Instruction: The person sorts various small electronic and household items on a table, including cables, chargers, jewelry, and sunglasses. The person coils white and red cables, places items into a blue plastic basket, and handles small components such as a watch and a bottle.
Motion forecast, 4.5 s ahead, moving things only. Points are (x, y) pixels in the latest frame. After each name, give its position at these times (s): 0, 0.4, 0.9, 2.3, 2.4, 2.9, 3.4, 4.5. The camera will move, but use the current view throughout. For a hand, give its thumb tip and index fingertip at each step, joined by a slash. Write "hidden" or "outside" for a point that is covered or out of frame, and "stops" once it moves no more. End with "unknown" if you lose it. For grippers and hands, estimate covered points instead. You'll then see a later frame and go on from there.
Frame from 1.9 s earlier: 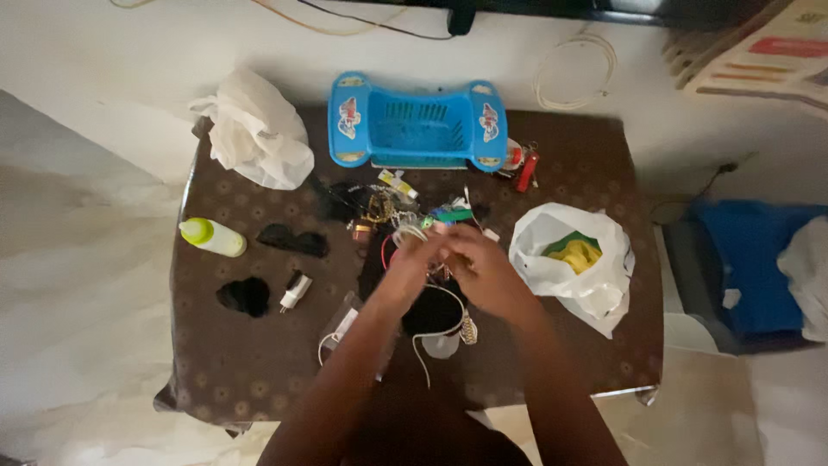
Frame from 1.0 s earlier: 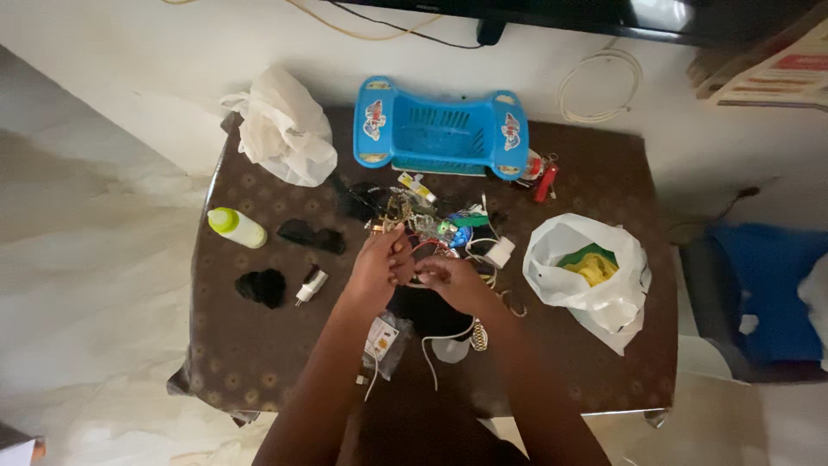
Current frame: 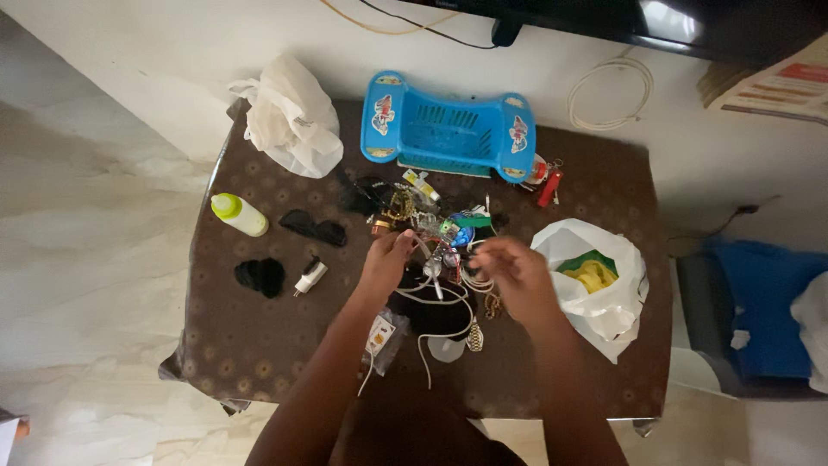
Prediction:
grey-white braided cable: (420, 265) (385, 256) (399, 256) (377, 254) (378, 251) (417, 271) (418, 262) (412, 266)
thin black cord: (476, 263) (555, 246) (485, 256) (542, 272) (545, 268) (522, 274) stops
left hand: (408, 230)/(409, 253) (357, 218)/(371, 229) (382, 225)/(387, 244) (366, 205)/(374, 222) (362, 205)/(372, 222) (395, 236)/(386, 265) (402, 244)/(401, 272) (390, 249)/(375, 278)
right hand: (480, 257)/(477, 252) (587, 257)/(577, 249) (472, 272)/(478, 249) (563, 253)/(566, 272) (569, 264)/(564, 281) (462, 274)/(468, 242) (437, 248)/(428, 238) (440, 260)/(436, 240)

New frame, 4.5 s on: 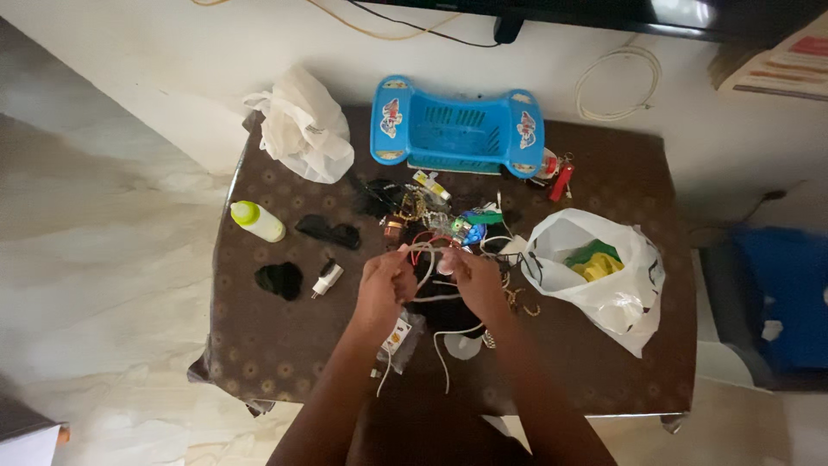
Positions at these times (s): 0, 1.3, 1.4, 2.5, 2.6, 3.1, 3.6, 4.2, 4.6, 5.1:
grey-white braided cable: (423, 265) (413, 270) (409, 273) (412, 261) (412, 262) (432, 251) (431, 241) (427, 236) stops
left hand: (399, 249)/(386, 278) (393, 252)/(408, 271) (379, 234)/(398, 256) (400, 232)/(405, 249) (400, 224)/(410, 241) (410, 220)/(398, 246) (411, 211)/(397, 243) (403, 210)/(394, 239) (397, 206)/(390, 233) (395, 197)/(394, 227)
right hand: (451, 259)/(446, 239) (422, 238)/(416, 248) (420, 242)/(413, 245) (416, 228)/(405, 230) (416, 232)/(406, 231) (445, 223)/(438, 220) (438, 241)/(439, 222) (450, 238)/(447, 231) (451, 242)/(451, 221) (431, 282)/(428, 292)

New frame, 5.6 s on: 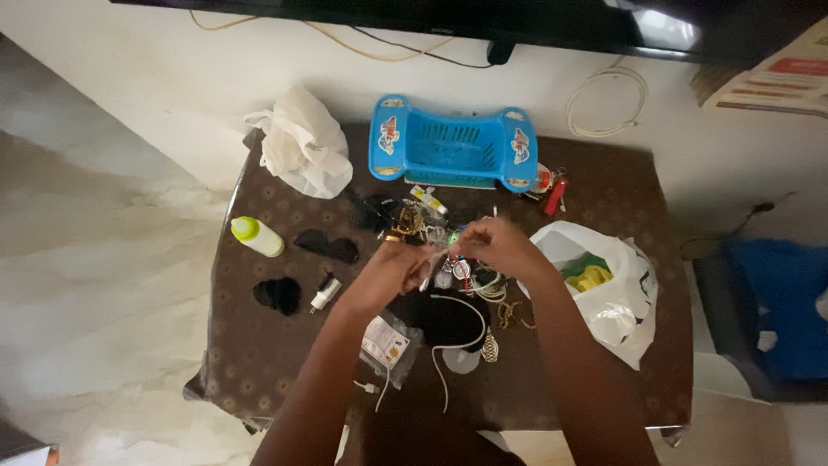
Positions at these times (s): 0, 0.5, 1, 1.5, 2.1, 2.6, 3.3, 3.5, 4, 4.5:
grey-white braided cable: (433, 259) (418, 245) (424, 246) (428, 249) (408, 243) (428, 255) (415, 235) (429, 243) (441, 258) (443, 259)
left hand: (425, 247)/(420, 278) (405, 227)/(427, 232) (391, 219)/(390, 240) (418, 232)/(437, 269) (387, 216)/(404, 222) (400, 234)/(395, 261) (409, 232)/(419, 243) (407, 232)/(406, 250) (407, 217)/(411, 257) (412, 221)/(410, 256)
right hand: (454, 251)/(458, 248) (424, 259)/(417, 234) (432, 287)/(439, 304) (447, 225)/(455, 236) (434, 292)/(427, 284) (456, 257)/(459, 258) (419, 279)/(410, 258) (434, 281)/(443, 268) (462, 260)/(445, 251) (465, 274)/(470, 256)

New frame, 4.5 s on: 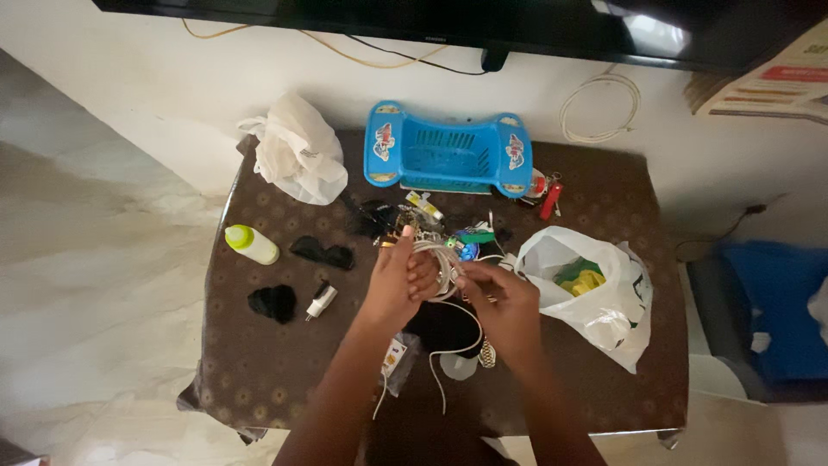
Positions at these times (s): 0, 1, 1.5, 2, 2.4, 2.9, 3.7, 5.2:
grey-white braided cable: (437, 268) (438, 271) (420, 257) (418, 267) (427, 264) (422, 267) (431, 268) (434, 265)
left hand: (406, 231)/(405, 266) (415, 235)/(413, 277) (391, 234)/(400, 271) (392, 234)/(393, 279) (398, 244)/(419, 268) (379, 254)/(407, 263) (406, 277)/(424, 275) (419, 268)/(410, 259)
right hand: (459, 283)/(464, 265) (445, 284)/(449, 270) (427, 267)/(445, 262) (437, 269)/(443, 265) (451, 266)/(447, 259) (443, 271)/(440, 264) (450, 271)/(448, 262) (445, 276)/(454, 252)

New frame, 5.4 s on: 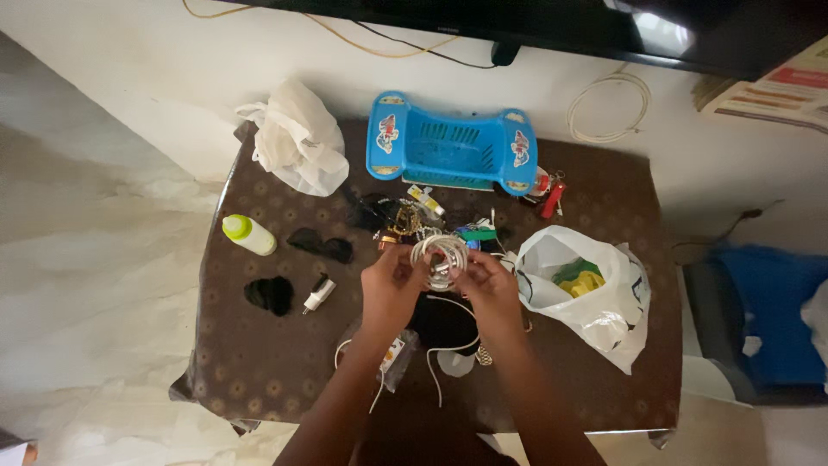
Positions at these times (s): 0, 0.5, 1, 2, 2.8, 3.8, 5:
grey-white braided cable: (439, 260) (448, 260) (448, 256) (441, 198) (429, 183) (423, 179) (428, 169)
blue plastic basket: (452, 145) (452, 145) (452, 145) (452, 145) (456, 151) (448, 157) (455, 164)
left hand: (427, 258)/(420, 254) (435, 258)/(427, 251) (436, 253)/(427, 254) (438, 193)/(429, 195) (411, 171)/(391, 133) (410, 185)/(396, 149) (412, 242)/(405, 228)
right hand: (453, 270)/(459, 252) (464, 267)/(461, 252) (483, 252)/(475, 244) (455, 198)/(454, 200) (440, 181)/(440, 182) (432, 180)/(441, 174) (480, 243)/(482, 237)

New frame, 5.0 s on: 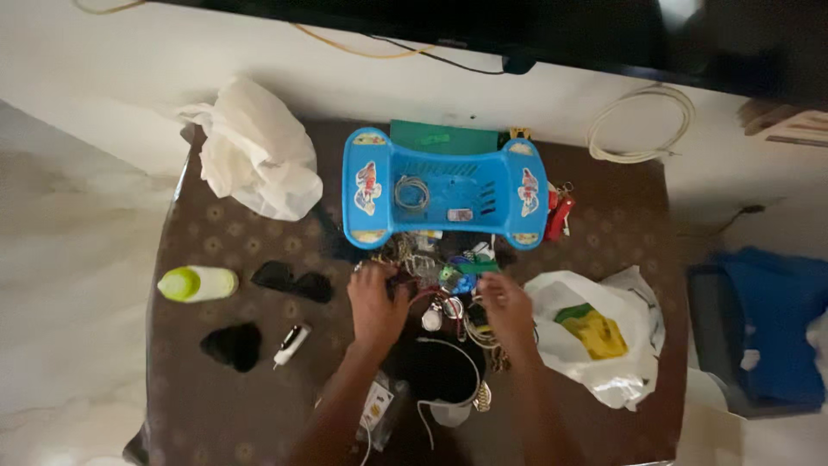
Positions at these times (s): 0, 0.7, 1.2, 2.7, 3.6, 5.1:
red cable: (422, 298) (422, 298) (495, 335) (408, 346) (405, 376) (389, 315)
white charger with cable: (481, 329) (481, 329) (481, 329) (481, 329) (481, 329) (526, 344)
left hand: (401, 290)/(392, 272) (396, 330)/(393, 327) (451, 357)/(447, 326) (468, 274)/(482, 277) (395, 343)/(389, 331) (510, 358)/(498, 296)
right hand: (481, 283)/(483, 272) (491, 351)/(494, 336) (525, 335)/(513, 336) (478, 343)/(472, 318) (440, 366)/(436, 354) (585, 377)/(575, 354)

